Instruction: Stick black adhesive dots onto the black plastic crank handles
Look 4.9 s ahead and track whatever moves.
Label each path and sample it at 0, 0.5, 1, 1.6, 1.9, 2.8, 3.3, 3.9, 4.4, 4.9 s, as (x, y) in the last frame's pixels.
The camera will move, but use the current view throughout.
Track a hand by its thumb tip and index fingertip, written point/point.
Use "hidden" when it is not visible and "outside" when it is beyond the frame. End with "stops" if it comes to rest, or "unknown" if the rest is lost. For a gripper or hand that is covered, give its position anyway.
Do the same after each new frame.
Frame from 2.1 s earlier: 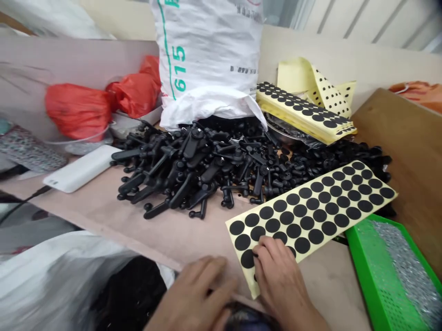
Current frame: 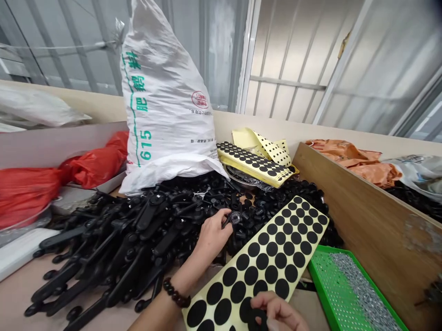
black plastic crank handle: (231, 220) (243, 314) (244, 313) (243, 312) (239, 314) (228, 325) outside hidden hidden hidden
black adhesive dot: hidden (259, 311) (255, 310) (253, 311) (253, 314) (236, 325) outside hidden hidden hidden
left hand: (229, 226)/(233, 217) (242, 303)/(250, 305) (242, 301)/(253, 304) (243, 303)/(253, 305) (243, 312)/(253, 305) (237, 324)/(240, 310) unknown

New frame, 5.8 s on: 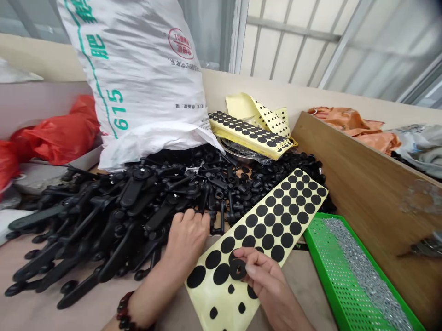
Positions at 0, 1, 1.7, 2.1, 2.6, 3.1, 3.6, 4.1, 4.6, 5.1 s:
black plastic crank handle: hidden (199, 223) (199, 223) (199, 223) (213, 241) (229, 262) (225, 282) (226, 287) stops
black adhesive dot: (238, 269) (237, 282) (243, 280) (245, 277) (248, 272) (251, 270) (250, 278) (241, 282) (239, 285) (238, 287)
left hand: (198, 225)/(204, 227) (238, 276)/(239, 287) (214, 282)/(212, 296) (206, 308)/(217, 310) (201, 222)/(208, 221) (220, 273)/(229, 257) (229, 293)/(235, 265) (223, 305)/(241, 271) (221, 305)/(244, 271) (220, 304)/(240, 272)
right hand: (245, 266)/(248, 273) (248, 280)/(251, 285) (253, 278)/(257, 283) (253, 271)/(256, 278) (256, 268)/(260, 277) (259, 265)/(260, 272) (259, 273)/(261, 279) (253, 280)/(257, 286) (248, 281)/(254, 288) (247, 282)/(252, 290)

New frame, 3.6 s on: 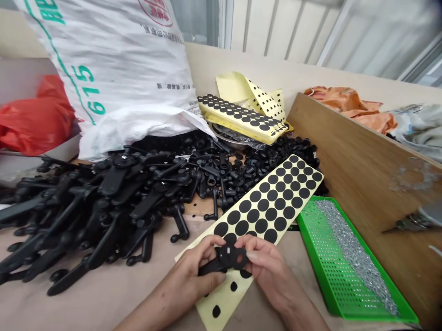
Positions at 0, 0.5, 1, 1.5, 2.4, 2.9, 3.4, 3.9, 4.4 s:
black plastic crank handle: (215, 263) (217, 268) (215, 270) (214, 270) (221, 270) (211, 277) outside outside hidden
black adhesive dot: (239, 258) (230, 263) (230, 266) (229, 267) (227, 266) (216, 271) (222, 299) (225, 294) hidden
left hand: (220, 273)/(227, 247) (215, 283)/(233, 253) (212, 283)/(236, 253) (211, 283)/(232, 253) (229, 259)/(231, 259) (221, 268)/(219, 259) (225, 290)/(225, 277) (225, 298)/(226, 267) unknown
right hand: (248, 254)/(250, 259) (243, 260)/(247, 266) (238, 261)/(243, 268) (237, 263)/(242, 269) (234, 265)/(237, 272) (245, 272)/(234, 260) (233, 291)/(213, 291) (239, 314)/(234, 282) (231, 326)/(220, 324)

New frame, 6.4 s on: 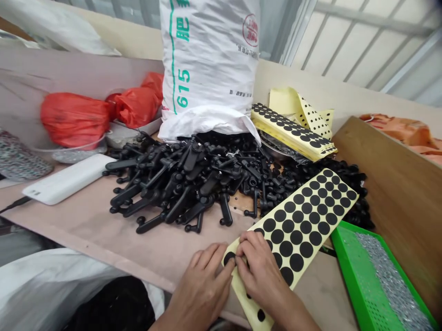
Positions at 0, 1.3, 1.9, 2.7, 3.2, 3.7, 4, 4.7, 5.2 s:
yellow sheet of black adhesive dots: (298, 225) (321, 230) stops
black plastic crank handle: (226, 210) (245, 233) (256, 247) (254, 252) (256, 252) (258, 253) (259, 253) (261, 257) (255, 267)
black adhesive dot: (230, 260) (277, 239) (274, 249) (275, 253) (270, 254) (268, 254) (268, 254) (268, 258) (261, 266)
left hand: (225, 273)/(236, 261) (244, 237)/(242, 217) (259, 261)/(266, 240) (260, 264)/(264, 242) (258, 267)/(265, 243) (260, 269)/(269, 245) (267, 263)/(267, 244) (274, 256)/(267, 250) (270, 272)/(264, 253)
right hand: (243, 256)/(238, 263) (285, 241)/(286, 247) (285, 250)/(287, 259) (285, 252)/(288, 259) (279, 252)/(283, 261) (277, 254)/(281, 261) (277, 254)/(281, 260) (288, 249)/(279, 257) (268, 261)/(255, 250)

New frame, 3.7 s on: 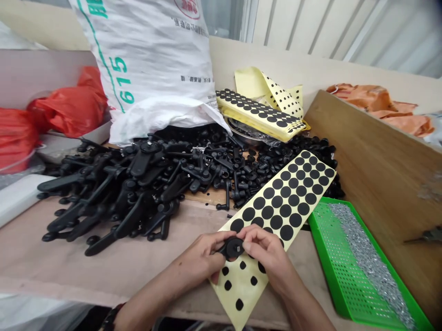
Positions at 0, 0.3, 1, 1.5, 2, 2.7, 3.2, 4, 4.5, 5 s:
black plastic crank handle: (224, 248) (224, 248) (225, 253) (217, 266) (202, 289) (233, 295) (238, 290) (239, 281) (239, 285) (236, 286)
black adhesive dot: (235, 247) (235, 247) (233, 251) (224, 262) (218, 261) (231, 267) (234, 268) (239, 275) (240, 279) (239, 281)
left hand: (225, 265)/(241, 236) (232, 257)/(239, 236) (237, 249)/(237, 242) (230, 268)/(231, 247) (216, 261)/(222, 248) (234, 276)/(233, 257) (241, 281)/(236, 259) (245, 285)/(244, 261) (245, 293)/(247, 267) (240, 299)/(244, 264)
right hand: (242, 246)/(247, 251) (242, 245)/(247, 251) (252, 239)/(244, 248) (230, 256)/(219, 247) (226, 279)/(221, 252) (243, 270)/(237, 257) (252, 275)/(240, 264) (259, 300)/(247, 273) (259, 301)/(246, 278) (260, 304)/(246, 284)

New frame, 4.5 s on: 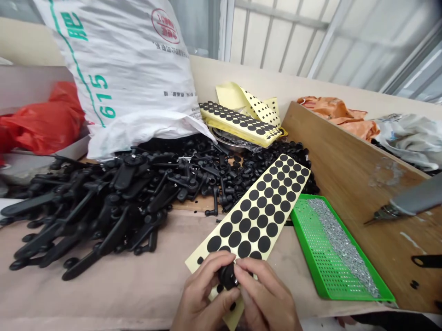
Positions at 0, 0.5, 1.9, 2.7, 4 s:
black plastic crank handle: (227, 279) (225, 281) (231, 283) (241, 276) (243, 271)
black adhesive dot: (229, 275) (228, 277) (234, 280) (244, 274) (246, 269)
left hand: (235, 288)/(235, 263) (230, 295)/(231, 260) (236, 293)/(244, 261) (243, 286)/(251, 256) (246, 280)/(252, 251)
right hand: (246, 292)/(233, 271) (247, 294)/(234, 277) (250, 290)/(238, 283) (262, 290)/(251, 278) (265, 295)/(251, 272)

